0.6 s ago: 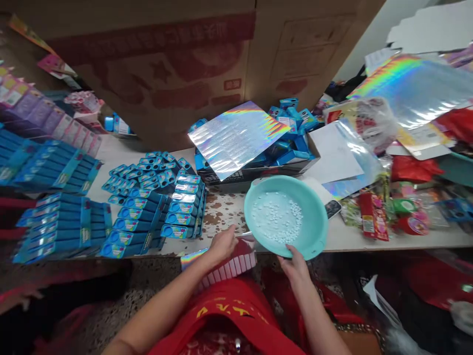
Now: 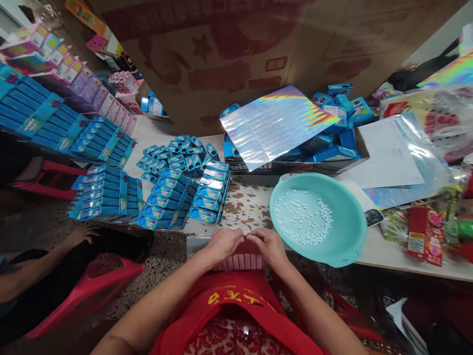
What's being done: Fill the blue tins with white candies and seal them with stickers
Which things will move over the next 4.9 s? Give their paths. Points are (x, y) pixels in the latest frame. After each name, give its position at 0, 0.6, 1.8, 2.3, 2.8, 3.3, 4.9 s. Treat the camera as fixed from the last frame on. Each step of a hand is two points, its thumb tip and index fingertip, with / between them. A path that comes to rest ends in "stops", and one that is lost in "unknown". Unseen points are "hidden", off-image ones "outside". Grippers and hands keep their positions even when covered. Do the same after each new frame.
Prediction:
holographic sticker sheet: (228, 258) (222, 240) (217, 235) (221, 233) (219, 233) (217, 235) (234, 235)
left hand: (239, 237)/(237, 239) (197, 227)/(199, 228) (224, 236)/(235, 226) (239, 227)/(239, 232) (240, 226)/(240, 232) (238, 234)/(238, 237) (227, 234)/(234, 230)
right hand: (248, 232)/(247, 236) (248, 226)/(250, 229) (240, 229)/(244, 232) (248, 233)/(248, 225) (248, 244)/(246, 231) (241, 238)/(243, 242) (249, 230)/(249, 234)

